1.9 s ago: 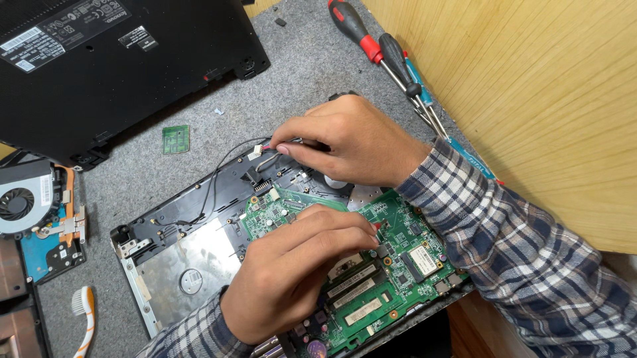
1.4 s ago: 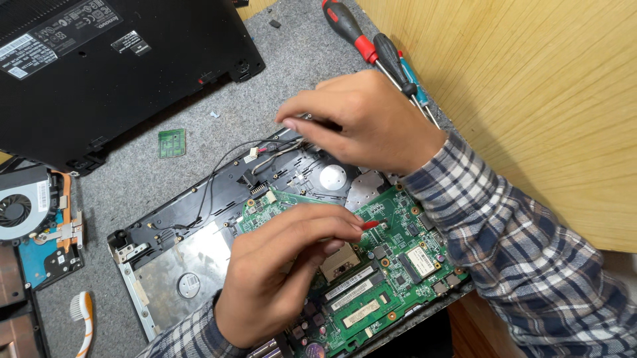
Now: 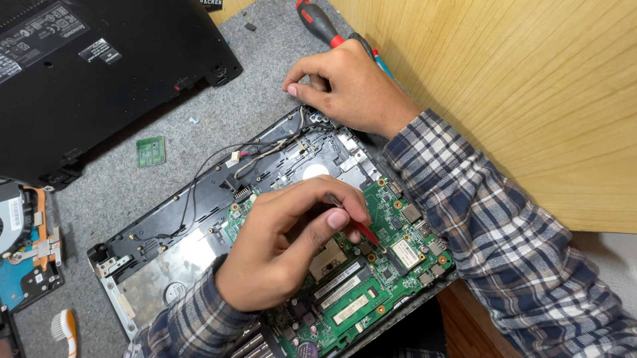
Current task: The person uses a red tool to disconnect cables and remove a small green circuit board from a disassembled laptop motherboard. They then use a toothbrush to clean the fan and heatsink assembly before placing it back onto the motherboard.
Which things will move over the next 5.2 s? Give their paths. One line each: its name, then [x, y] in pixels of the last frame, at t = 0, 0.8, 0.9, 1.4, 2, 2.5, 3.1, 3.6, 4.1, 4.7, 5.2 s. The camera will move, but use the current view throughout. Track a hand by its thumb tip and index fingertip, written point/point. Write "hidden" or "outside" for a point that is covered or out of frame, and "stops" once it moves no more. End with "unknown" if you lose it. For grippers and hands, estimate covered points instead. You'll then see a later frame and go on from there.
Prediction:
thin red precision screwdriver: [360, 228] [393, 244] [395, 245] [398, 248] [400, 250] [410, 255] hidden hidden hidden hidden hidden
left hand: [346, 209]/[363, 221] [381, 238]/[402, 245] [385, 242]/[403, 247] [387, 245]/[406, 250] [391, 247]/[410, 252] [401, 255]/[421, 255] [406, 263]/[431, 259] [413, 268]/[441, 261] [395, 278]/[445, 268] [452, 280]/[474, 272] [465, 293]/[493, 279]

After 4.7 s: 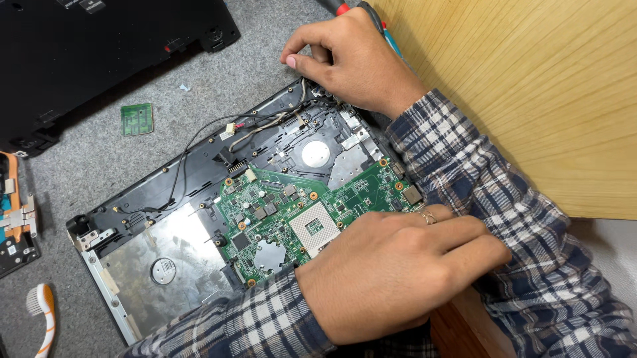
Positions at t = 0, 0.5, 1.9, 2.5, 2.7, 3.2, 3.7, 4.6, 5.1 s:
thin red precision screwdriver: hidden hidden [326, 159] [96, 196] [78, 192] [38, 191] [19, 195] stops
small square green processor chip: [137, 118] [137, 118] [137, 118] [137, 118] [137, 118] [137, 118] [137, 118] [142, 121] [146, 137]
left hand: [461, 262]/[485, 255] [471, 275]/[502, 263] [301, 139]/[336, 91] [48, 164]/[83, 171] [19, 170]/[64, 172] outside/[29, 172] outside/[6, 176] stops
right hand: [286, 59]/[288, 65] [290, 58]/[288, 64] [290, 60]/[289, 67] [290, 63]/[288, 59] [289, 62]/[285, 59] [302, 59]/[295, 55] [244, 136]/[238, 126] [148, 155]/[151, 123] [142, 162]/[125, 128]

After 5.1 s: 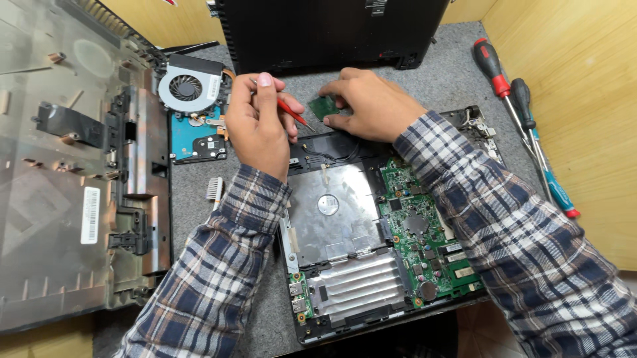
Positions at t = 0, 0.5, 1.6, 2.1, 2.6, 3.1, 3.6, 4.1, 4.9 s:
thin red precision screwdriver: [285, 106] [285, 107] [289, 108] [290, 109] [291, 109] [296, 110] stops
small square green processor chip: [323, 106] [350, 97] [457, 211] stops
left hand: [263, 77]/[279, 89] [264, 75]/[279, 90] [276, 78]/[281, 95] [278, 78]/[283, 95] [281, 80]/[283, 96] [288, 80]/[290, 98] stops
right hand: [325, 122]/[319, 94] [345, 110]/[353, 93] [459, 214]/[451, 203] [459, 211]/[460, 202] [457, 213]/[461, 202] [458, 210]/[458, 205] [457, 215]/[457, 204] [459, 214]/[450, 199] [459, 211]/[449, 198]

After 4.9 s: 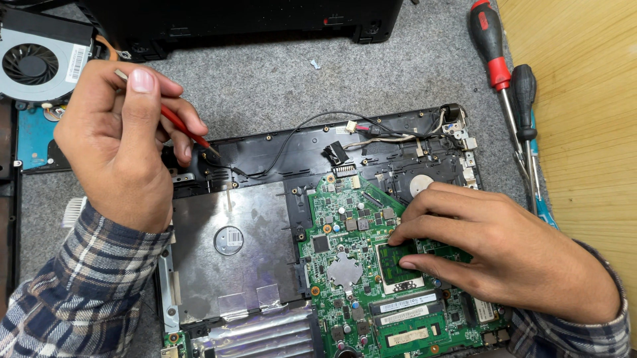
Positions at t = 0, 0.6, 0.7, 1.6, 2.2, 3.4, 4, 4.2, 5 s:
thin red precision screwdriver: [169, 115] [170, 115] [170, 115] [171, 117] [172, 117] [171, 116] outside [162, 193] [387, 96]
laptop fan and copper heatsink assembly: [42, 64] [42, 64] [42, 64] [42, 64] [42, 64] [42, 64] [42, 64] [42, 64] [28, 61]
left hand: [141, 70]/[167, 93] [143, 72]/[166, 95] [143, 72]/[166, 95] [143, 72]/[169, 94] [144, 72]/[170, 94] [138, 71]/[167, 95] outside [146, 192]/[189, 178] [150, 132]/[99, 100]
right hand: [403, 264]/[394, 242] [403, 267]/[395, 242] [403, 267]/[395, 242] [404, 264]/[396, 246] [407, 255]/[402, 242] [425, 206]/[423, 194] [484, 131]/[480, 128] [470, 144]/[458, 132] [410, 108]/[405, 93]

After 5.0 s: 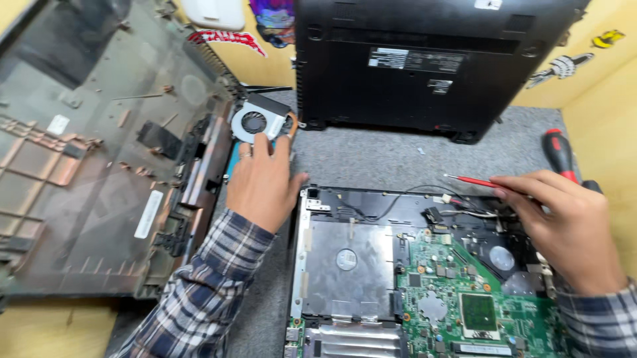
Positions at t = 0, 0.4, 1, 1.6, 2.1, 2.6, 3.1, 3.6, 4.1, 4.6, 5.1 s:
laptop fan and copper heatsink assembly: [263, 122] [263, 127] [328, 121] [484, 217] [474, 219] [465, 216] [463, 198] [475, 207] [483, 225] [477, 232] [479, 233]
orange and white toothbrush: [251, 218] [251, 218] [251, 218] [251, 218] [251, 218] [251, 218] [251, 218] [231, 252] [399, 225] [396, 250] [388, 245]
left hand: [302, 174]/[283, 148] [286, 164]/[274, 150] [329, 194]/[326, 173] [427, 290]/[412, 237] [423, 284]/[429, 236] [415, 281]/[425, 225] [340, 223]/[352, 205] [217, 281]/[232, 254] [402, 239]/[400, 226] [388, 254]/[403, 241] [378, 249]/[392, 240]
right hand: [498, 193]/[494, 182] [512, 183]/[506, 168] [514, 192]/[503, 181] [479, 244]/[471, 206] [474, 247]/[463, 207] [467, 266]/[453, 248] [474, 234]/[465, 230] [504, 208]/[498, 224] [493, 211]/[483, 200] [491, 216]/[474, 211] [497, 219]/[480, 203]

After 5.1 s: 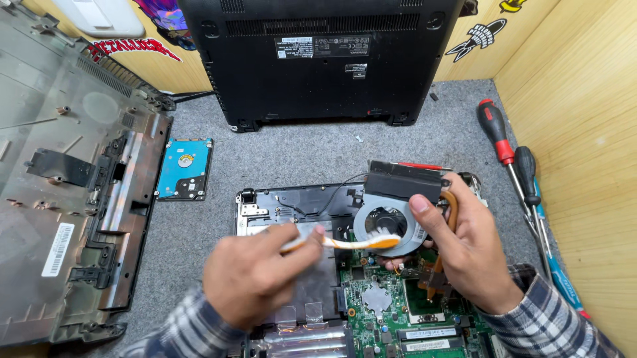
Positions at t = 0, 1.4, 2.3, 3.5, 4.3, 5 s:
laptop fan and copper heatsink assembly: [396, 217] [388, 222] [383, 227] [390, 229] [388, 239] [383, 254]
orange and white toothbrush: [323, 241] [332, 251] [325, 226] [286, 219] [295, 232] [269, 211]
left hand: [306, 248]/[320, 236] [309, 262]/[333, 241] [293, 234]/[318, 211] [274, 221]/[283, 205] [274, 231]/[294, 213] [247, 214]/[267, 197]
right hand: [417, 199]/[405, 184] [407, 204]/[407, 212] [395, 239]/[406, 223] [406, 232]/[420, 227] [404, 239]/[415, 230] [399, 244]/[405, 236]

